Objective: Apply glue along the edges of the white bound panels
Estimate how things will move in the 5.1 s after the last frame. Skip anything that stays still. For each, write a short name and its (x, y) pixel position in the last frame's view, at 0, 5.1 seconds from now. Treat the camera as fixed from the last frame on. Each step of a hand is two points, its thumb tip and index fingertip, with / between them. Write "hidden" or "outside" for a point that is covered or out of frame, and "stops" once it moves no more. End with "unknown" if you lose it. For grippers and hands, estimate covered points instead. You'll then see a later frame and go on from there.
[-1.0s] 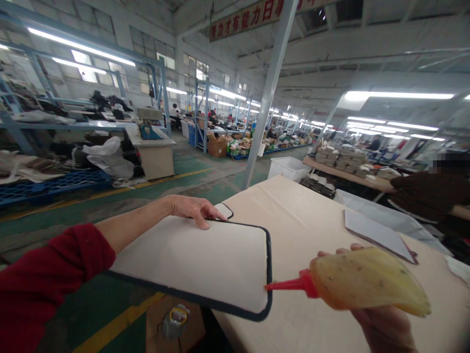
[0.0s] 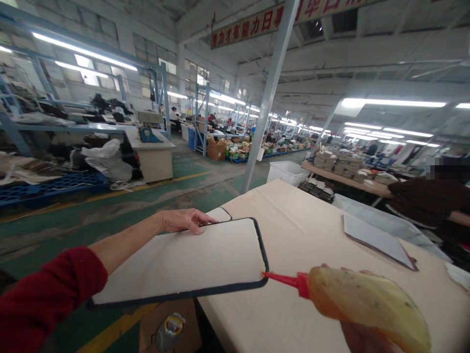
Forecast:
white panel with dark binding: (187, 262) (237, 245)
left hand: (203, 235)/(220, 226) (238, 217)/(241, 213)

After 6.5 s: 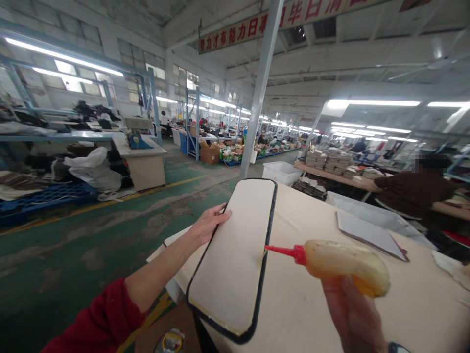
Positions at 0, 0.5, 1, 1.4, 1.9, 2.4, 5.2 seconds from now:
glue squeeze bottle with red nozzle: (342, 265) (336, 281) (357, 274) (374, 245) (350, 262) (332, 293) (316, 317)
white panel with dark binding: (236, 250) (238, 250) (231, 243) (231, 257) (230, 258) (227, 256) (247, 294)
left hand: (237, 213)/(232, 204) (239, 214)/(236, 206) (234, 213)/(229, 203) (227, 231)/(229, 217) (230, 229)/(232, 217) (231, 223)/(230, 211) (251, 263)/(250, 237)
right hand: (345, 267)/(347, 250) (331, 289)/(333, 267) (368, 277)/(354, 257) (374, 246)/(390, 234) (349, 268)/(357, 253) (335, 296)/(334, 267) (326, 316)/(336, 295)

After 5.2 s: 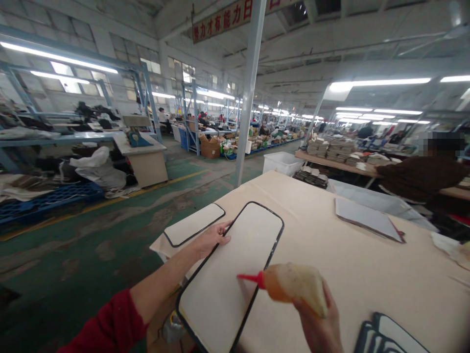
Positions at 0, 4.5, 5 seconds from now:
white panel with dark binding: (234, 270) (216, 242) (216, 242)
white panel with dark binding: (402, 338) outside outside
left hand: (236, 243)/(239, 222) outside (339, 329)/(330, 314)

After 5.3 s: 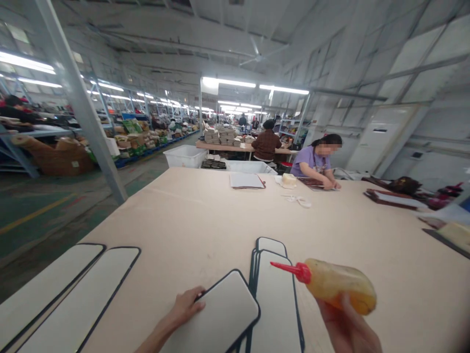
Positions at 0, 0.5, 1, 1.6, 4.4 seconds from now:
glue squeeze bottle with red nozzle: (338, 283) (317, 267) (323, 276) (303, 265) hidden
white panel with dark binding: (209, 322) (201, 317) outside outside outside
left hand: (208, 304)/(205, 298) (217, 285)/(221, 282) outside (194, 333)/(203, 325) (152, 324)/(154, 327)
right hand: (330, 295)/(335, 273) (314, 272)/(323, 252) (331, 286)/(323, 255) (317, 282)/(299, 231) unknown

